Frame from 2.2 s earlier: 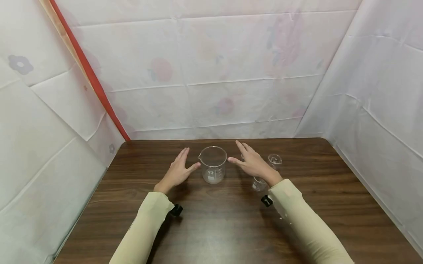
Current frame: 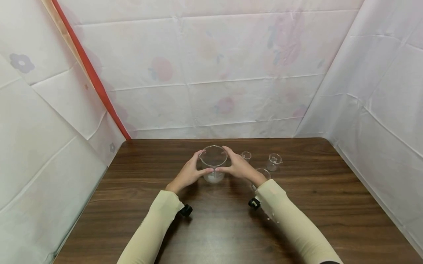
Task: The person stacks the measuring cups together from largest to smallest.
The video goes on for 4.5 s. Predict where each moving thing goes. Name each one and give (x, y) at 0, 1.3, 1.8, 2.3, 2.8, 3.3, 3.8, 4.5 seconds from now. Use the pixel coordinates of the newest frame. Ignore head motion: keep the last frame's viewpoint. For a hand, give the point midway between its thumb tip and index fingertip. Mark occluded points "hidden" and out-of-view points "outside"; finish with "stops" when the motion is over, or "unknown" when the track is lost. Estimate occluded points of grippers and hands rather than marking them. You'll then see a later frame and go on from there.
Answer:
large glass beaker: (214, 164) (214, 164) (215, 164) (217, 167) (220, 174) (224, 184) (227, 192) (229, 197)
left hand: (203, 160) (204, 160) (205, 161) (207, 163) (210, 170) (215, 181) (218, 190) (219, 196)
right hand: (214, 158) (214, 158) (215, 159) (217, 161) (219, 167) (224, 179) (228, 188) (229, 194)

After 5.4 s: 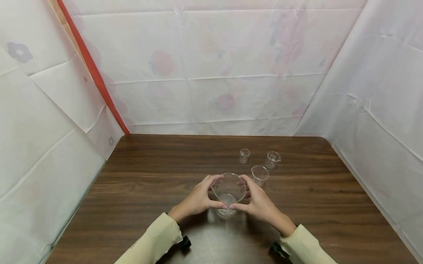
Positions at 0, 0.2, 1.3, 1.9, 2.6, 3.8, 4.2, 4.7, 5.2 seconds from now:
right hand: (228, 192) (228, 192) (234, 176) (242, 167) (248, 169) (251, 172) stops

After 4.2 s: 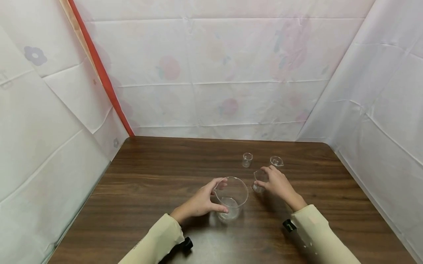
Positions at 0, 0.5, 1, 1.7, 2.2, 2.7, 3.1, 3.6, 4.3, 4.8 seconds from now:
medium glass beaker: (260, 180) (260, 181) (260, 180) (261, 176) (261, 174) (260, 170) (259, 170) (257, 169) (252, 168) (245, 172)
right hand: (254, 176) (253, 176) (252, 176) (253, 172) (253, 170) (252, 167) (250, 165) (247, 165) (242, 166) (234, 170)

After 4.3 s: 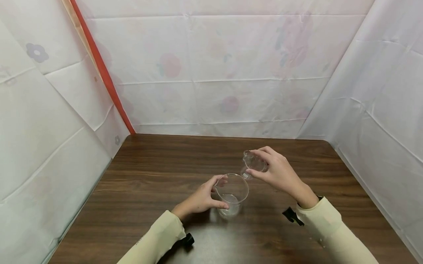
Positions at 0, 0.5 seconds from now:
medium glass beaker: (253, 164) (246, 169)

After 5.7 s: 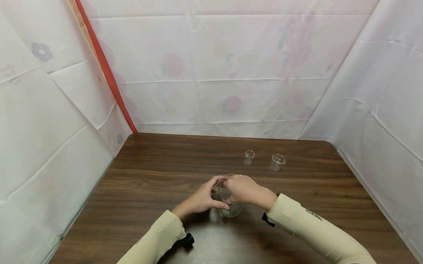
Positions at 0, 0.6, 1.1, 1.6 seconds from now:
right hand: (220, 198) (220, 198) (216, 194) (218, 188)

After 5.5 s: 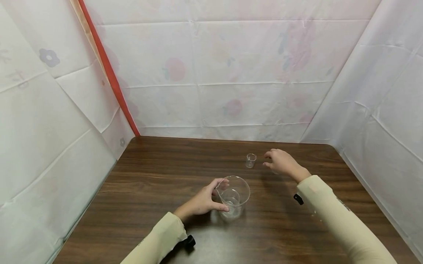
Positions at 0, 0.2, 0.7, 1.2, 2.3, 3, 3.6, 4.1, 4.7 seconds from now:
right hand: (259, 162) (261, 162) (264, 160) (269, 160) (275, 164) stops

